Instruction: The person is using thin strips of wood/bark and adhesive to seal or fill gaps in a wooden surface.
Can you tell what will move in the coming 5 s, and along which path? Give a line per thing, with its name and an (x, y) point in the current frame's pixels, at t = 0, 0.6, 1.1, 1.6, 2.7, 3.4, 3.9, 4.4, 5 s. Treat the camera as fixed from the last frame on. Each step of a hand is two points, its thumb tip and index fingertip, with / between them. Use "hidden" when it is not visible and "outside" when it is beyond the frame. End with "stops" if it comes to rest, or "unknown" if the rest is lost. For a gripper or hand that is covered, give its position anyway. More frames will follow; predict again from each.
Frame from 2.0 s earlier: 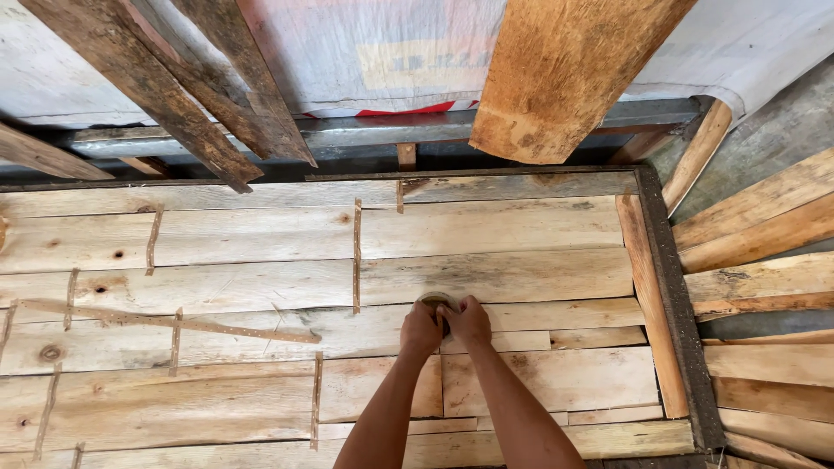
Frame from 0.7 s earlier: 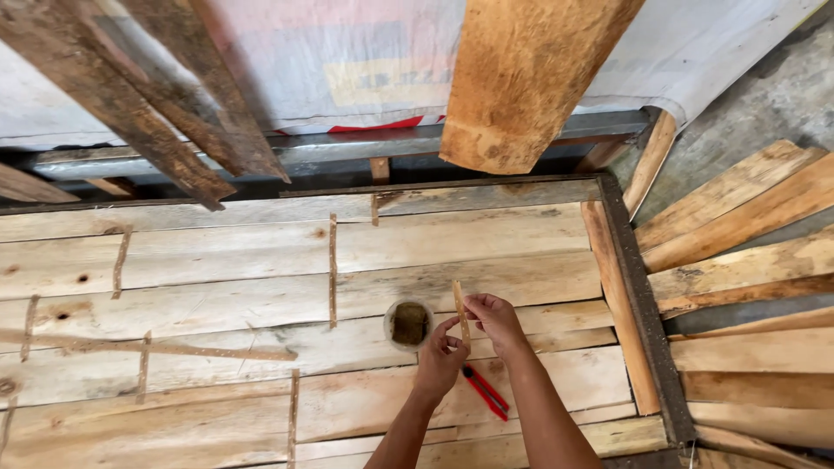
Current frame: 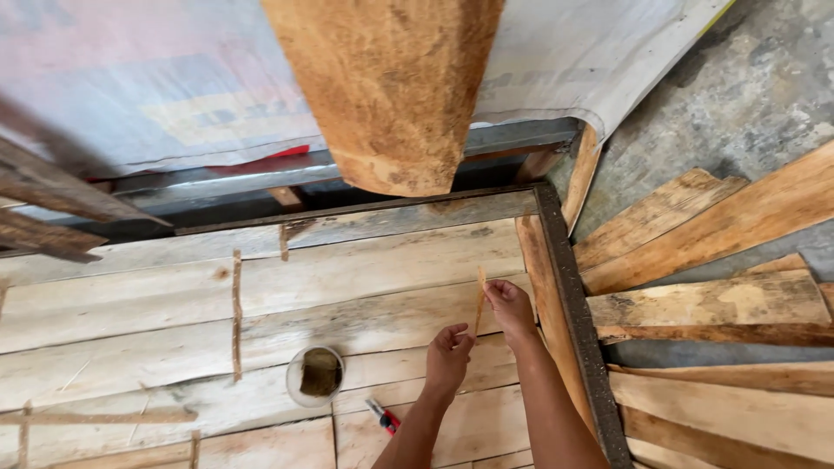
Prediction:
thin brown tape strip: (481, 301) (533, 248) (526, 230) (517, 229) (518, 228) (517, 228) (516, 230) (519, 232) (526, 229)
left hand: (472, 336)/(468, 325) (502, 247)/(502, 221) (506, 243)/(503, 216) (506, 243)/(505, 215) (505, 245)/(512, 214) stops
right hand: (485, 285)/(482, 288) (538, 255)/(538, 255) (524, 235)/(536, 233) (519, 225)/(531, 225) (520, 222)/(529, 220) (511, 207)/(524, 211) (508, 209)/(526, 208) (524, 219)/(530, 219) (534, 264)/(531, 252)

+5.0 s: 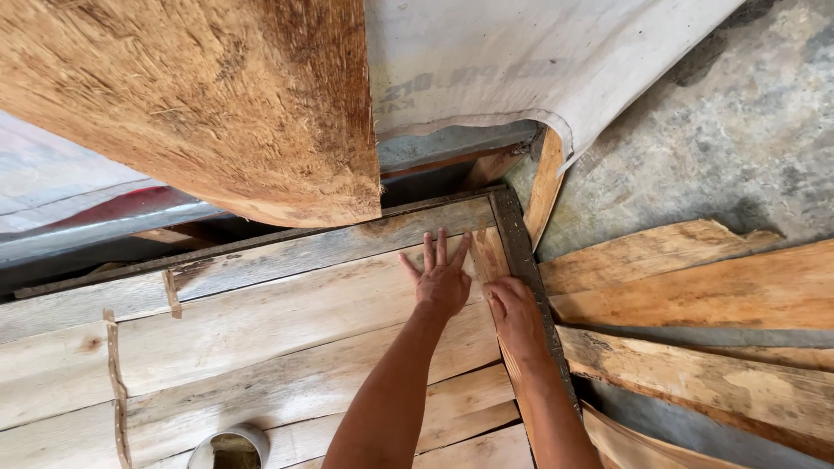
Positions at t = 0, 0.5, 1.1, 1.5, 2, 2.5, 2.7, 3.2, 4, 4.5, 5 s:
left hand: (461, 275)/(466, 234) (461, 276)/(464, 231) (461, 276)/(465, 233) (461, 275)/(459, 231) (461, 274)/(456, 232) (458, 276)/(459, 249) (460, 287)/(460, 255) (466, 300)/(460, 247) stops
right hand: (493, 298)/(488, 284) (488, 297)/(487, 293) (493, 269)/(494, 260) (475, 235)/(490, 240) (463, 233)/(493, 239) (472, 242)/(487, 242) (470, 250)/(484, 242) (470, 249)/(483, 237) (469, 237)/(483, 237) (467, 241)/(483, 239) (473, 258)/(485, 238)

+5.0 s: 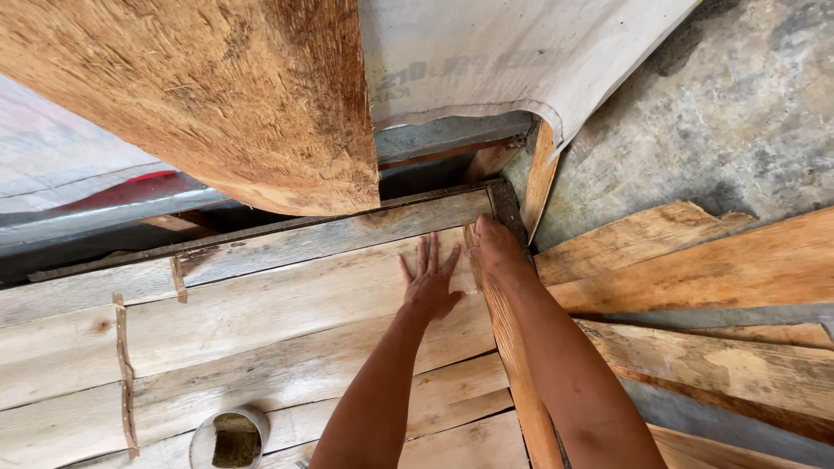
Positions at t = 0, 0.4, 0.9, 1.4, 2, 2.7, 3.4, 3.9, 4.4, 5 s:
right hand: (470, 253)/(482, 233) (472, 261)/(478, 230) (479, 270)/(479, 228) (486, 279)/(478, 239) (483, 293)/(491, 280) (480, 294)/(488, 289) (489, 281)/(490, 273) (489, 296)/(485, 286) (477, 281)/(489, 273) (487, 280)/(491, 265)

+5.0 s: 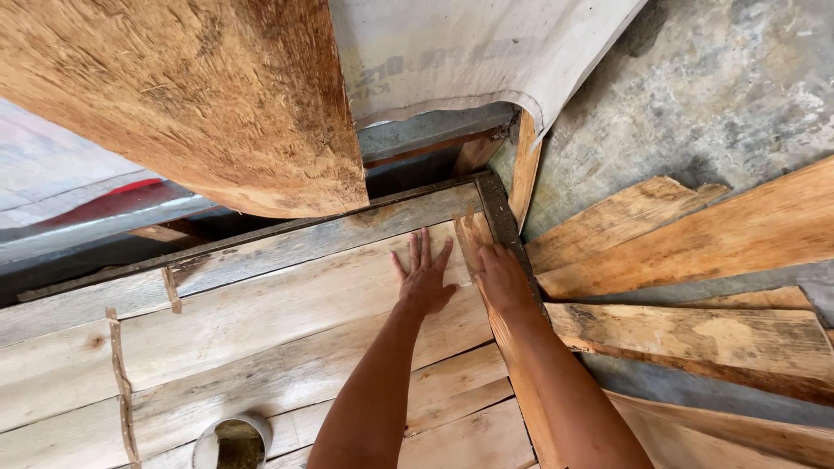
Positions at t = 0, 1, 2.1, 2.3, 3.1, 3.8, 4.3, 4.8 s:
left hand: (458, 290)/(448, 238) (452, 283)/(458, 248) (456, 293)/(456, 262) (455, 293)/(455, 263) (454, 292)/(456, 260) (458, 297)/(453, 234) (455, 294)/(453, 234) (439, 311)/(448, 283)
right hand: (478, 275)/(481, 261) (456, 305)/(473, 266) (466, 252)/(452, 219) (477, 252)/(451, 219) (469, 257)/(458, 221) (478, 274)/(456, 237) (501, 323)/(469, 280) (492, 307)/(472, 277)

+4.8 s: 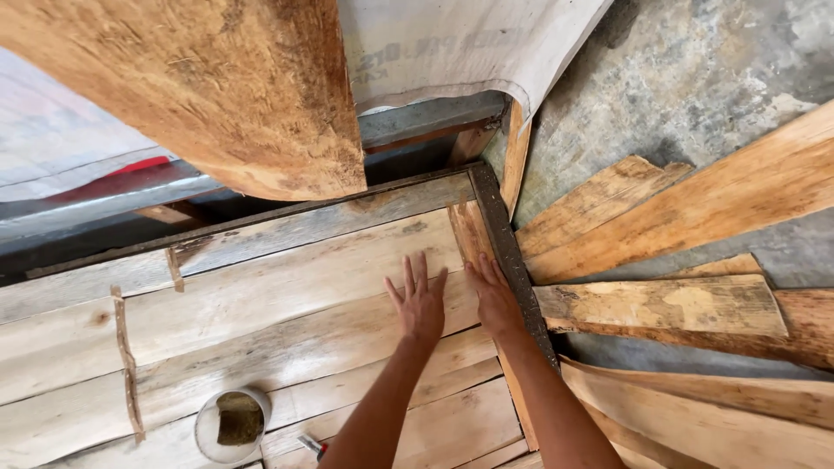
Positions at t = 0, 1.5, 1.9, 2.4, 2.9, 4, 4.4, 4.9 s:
red utility knife: (314, 447) (314, 447) (314, 447) (314, 447) (314, 447) (314, 447) (314, 447) outside
left hand: (436, 294)/(444, 268) (431, 367)/(408, 328) (397, 342)/(388, 318) (389, 348)/(390, 317) (383, 360)/(387, 321) (388, 373)/(372, 330) (358, 392)/(344, 351) (352, 399)/(350, 359)
right hand: (487, 290)/(467, 262) (474, 322)/(480, 292) (469, 325)/(482, 294) (476, 328)/(484, 298) (439, 367)/(460, 331) (408, 374)/(409, 339) (404, 373)/(409, 339) outside/(359, 464)

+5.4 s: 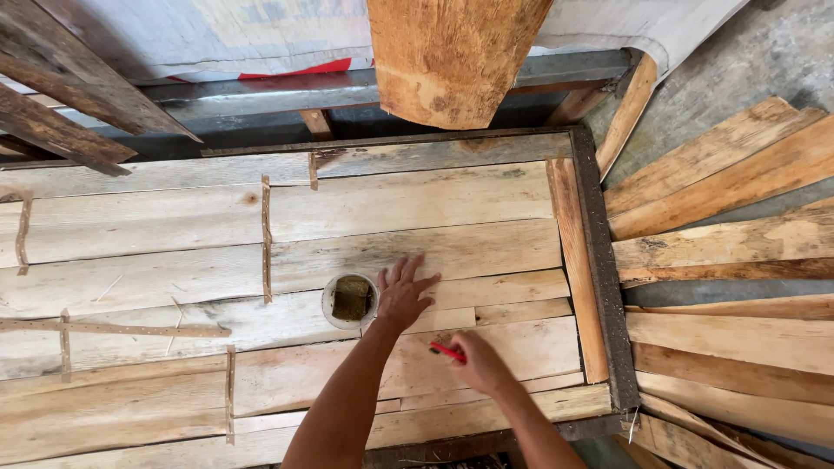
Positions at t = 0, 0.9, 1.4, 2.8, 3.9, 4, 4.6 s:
red utility knife: (450, 352) (476, 269) (473, 257) (453, 267) (463, 268) stops
right hand: (452, 363)/(454, 353) (479, 283)/(484, 276) (479, 269)/(476, 264) (463, 275)/(459, 279) (470, 276)/(471, 278) (470, 276)/(472, 279) (477, 279)/(476, 281)

